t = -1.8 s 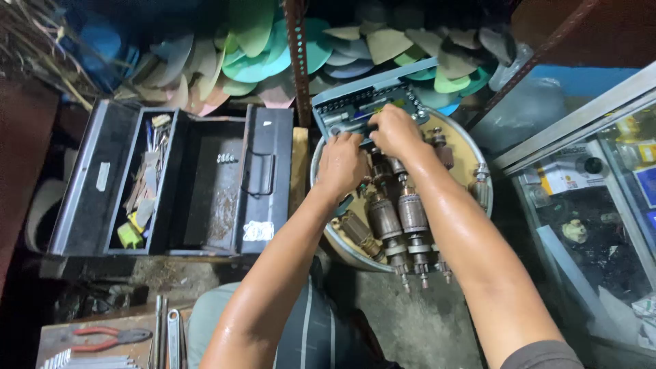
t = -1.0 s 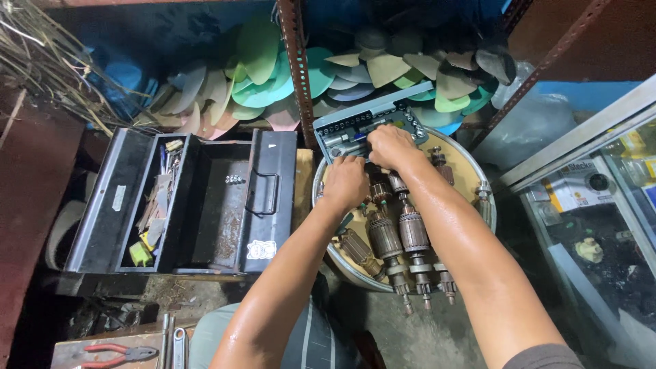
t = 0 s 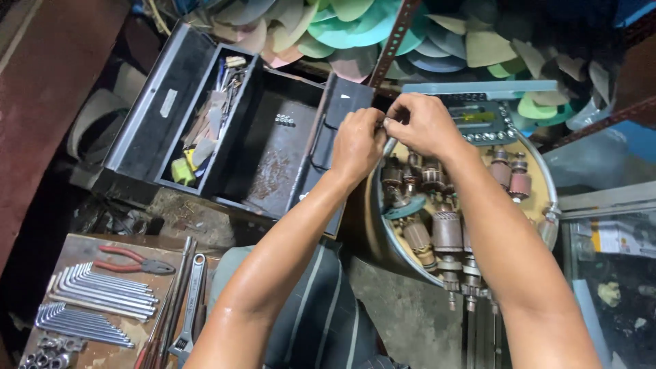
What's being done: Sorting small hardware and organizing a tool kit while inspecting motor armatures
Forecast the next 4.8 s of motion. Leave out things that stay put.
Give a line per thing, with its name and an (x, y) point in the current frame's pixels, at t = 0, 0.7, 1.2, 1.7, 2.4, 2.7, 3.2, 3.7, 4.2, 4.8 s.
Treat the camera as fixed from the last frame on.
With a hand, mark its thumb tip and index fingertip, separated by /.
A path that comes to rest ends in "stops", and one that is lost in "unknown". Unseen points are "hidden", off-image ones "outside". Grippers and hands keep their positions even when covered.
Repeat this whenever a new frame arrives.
small chrome socket: (385, 122) (278, 112) hidden hidden (283, 126) hidden hidden hidden hidden hidden
left hand: (384, 132)/(381, 122) (281, 123)/(275, 113) (284, 141)/(279, 130) (279, 140)/(278, 131) (284, 148)/(282, 131) (286, 149)/(282, 132) (284, 135)/(279, 122) (345, 144)/(345, 130) (429, 171)/(428, 157) (431, 174)/(428, 161)
right hand: (387, 126)/(393, 121) (284, 112)/(284, 108) (284, 114)/(284, 115) (283, 121)/(286, 116) (288, 117)/(288, 116) (285, 121)/(287, 120) (281, 105)/(282, 99) (364, 130)/(362, 117) (447, 150)/(448, 139) (448, 142)/(447, 138)

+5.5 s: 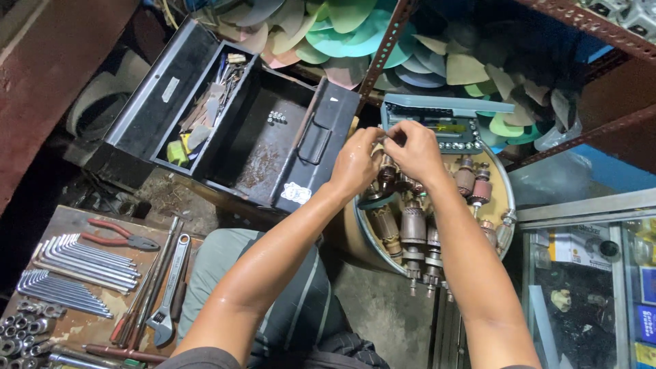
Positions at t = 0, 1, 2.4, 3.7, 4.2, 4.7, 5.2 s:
small chrome socket: (383, 139) (286, 118) (289, 123) hidden hidden hidden hidden
left hand: (381, 156)/(384, 136) (285, 135)/(283, 128) (291, 140)/(291, 130) (419, 167)/(418, 157) (435, 173)/(431, 166) (435, 177)/(431, 168) (416, 154)/(411, 146)
right hand: (385, 144)/(390, 138) (289, 117)/(290, 114) (293, 114)/(296, 115) (441, 159)/(440, 151) (450, 156)/(449, 149) (454, 156)/(458, 155) (419, 152)/(424, 143)

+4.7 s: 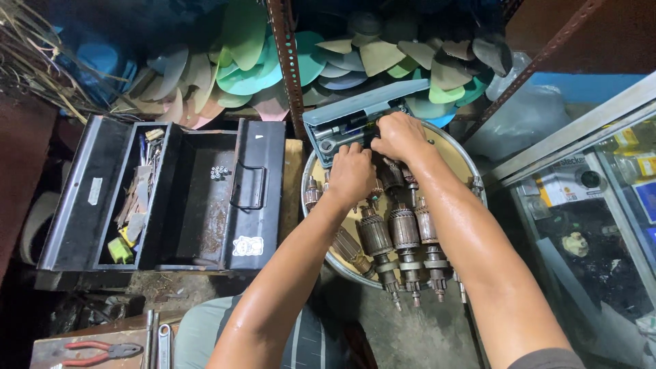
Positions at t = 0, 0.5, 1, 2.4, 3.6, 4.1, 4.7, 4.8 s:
small chrome socket: hidden (327, 153) (216, 163) hidden hidden hidden hidden hidden
left hand: (372, 169)/(366, 161) (329, 162)/(321, 156) (222, 170)/(212, 164) (225, 187)/(228, 186) (230, 167)/(219, 156) (334, 168)/(332, 160) (361, 165)/(360, 157) (362, 166)/(360, 156)
right hand: (379, 142)/(385, 138) (330, 159)/(332, 148) (220, 169)/(223, 159) (228, 166)/(233, 157) (211, 143)/(211, 140) (359, 139)/(357, 135) (378, 137)/(384, 134) (377, 139)/(383, 135)

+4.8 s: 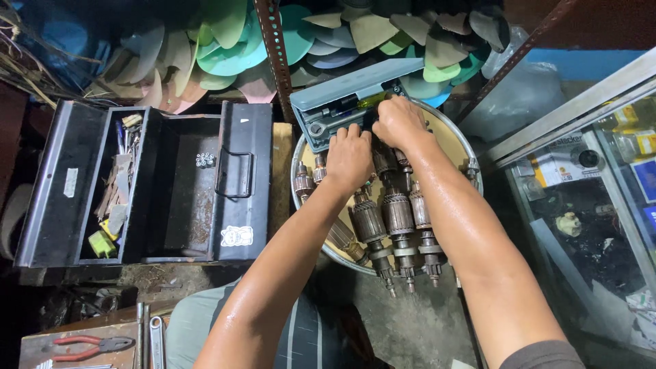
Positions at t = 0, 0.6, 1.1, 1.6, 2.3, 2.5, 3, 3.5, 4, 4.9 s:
small chrome socket: hidden (350, 134) (240, 150) (189, 163) (198, 165) (200, 165) (205, 166) hidden hidden hidden
left hand: (366, 152)/(364, 143) (341, 157)/(336, 143) (253, 159)/(244, 154) (193, 182)/(180, 176) (214, 185)/(216, 180) (212, 184)/(213, 178) (215, 186)/(208, 177) (214, 159)/(204, 155) (317, 159)/(312, 150) (368, 153)/(363, 143)
right hand: (381, 124)/(387, 120) (351, 139)/(359, 129) (245, 155)/(244, 143) (196, 165)/(196, 158) (208, 164)/(208, 158) (207, 164)/(208, 156) (200, 150)/(202, 147) (202, 145)/(207, 140) (352, 130)/(348, 125) (382, 123)/(389, 121)

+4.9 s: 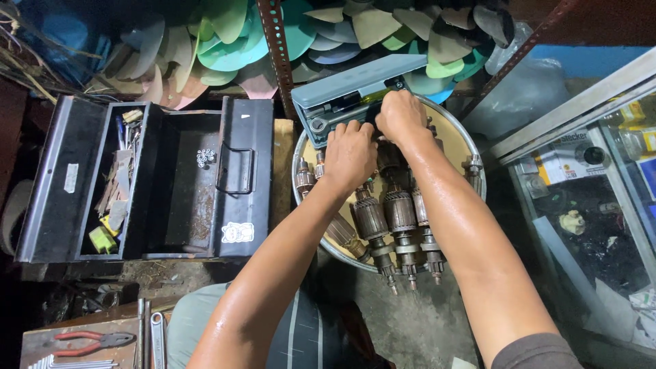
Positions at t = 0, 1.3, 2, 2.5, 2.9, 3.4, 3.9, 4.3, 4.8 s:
small chrome socket: hidden (232, 151) (209, 160) hidden hidden hidden hidden hidden hidden
left hand: (373, 148)/(367, 138) (231, 163)/(226, 156) (214, 182)/(210, 173) (215, 179)/(218, 180) (219, 178)/(224, 176) (212, 179)/(210, 169) (191, 155)/(182, 147) (271, 146)/(270, 133) (366, 144)/(363, 135)
right hand: (387, 117)/(394, 115) (237, 159)/(233, 147) (210, 157)/(209, 155) (219, 159)/(223, 154) (222, 162)/(228, 154) (206, 160)/(214, 153) (183, 145)/(181, 142) (311, 128)/(306, 119) (387, 114)/(386, 110)

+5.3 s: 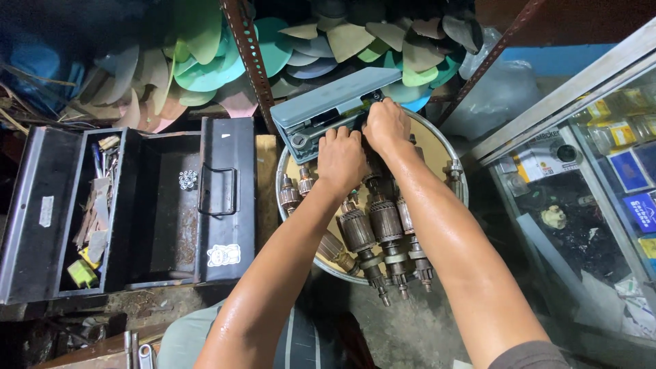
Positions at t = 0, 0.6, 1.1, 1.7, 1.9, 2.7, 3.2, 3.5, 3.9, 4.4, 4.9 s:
small chrome socket: hidden (294, 162) (174, 191) (181, 193) (183, 193) (190, 191) hidden hidden hidden hidden hidden
left hand: (359, 152)/(354, 144) (295, 178)/(291, 163) (179, 202)/(169, 195) (191, 214)/(186, 205) (198, 216)/(193, 206) (198, 210)/(189, 200) (194, 211)/(184, 203) (172, 201)/(163, 194) (268, 178)/(263, 167) (359, 152)/(356, 137) (367, 150)/(361, 140)
right hand: (372, 122)/(377, 119) (298, 166)/(303, 162) (175, 196)/(179, 186) (181, 190)/(187, 182) (187, 191)/(192, 182) (191, 181)/(198, 179) (173, 179)/(177, 172) (163, 183)/(158, 179) (290, 157)/(289, 150) (377, 118)/(376, 115) (380, 120)/(382, 112)

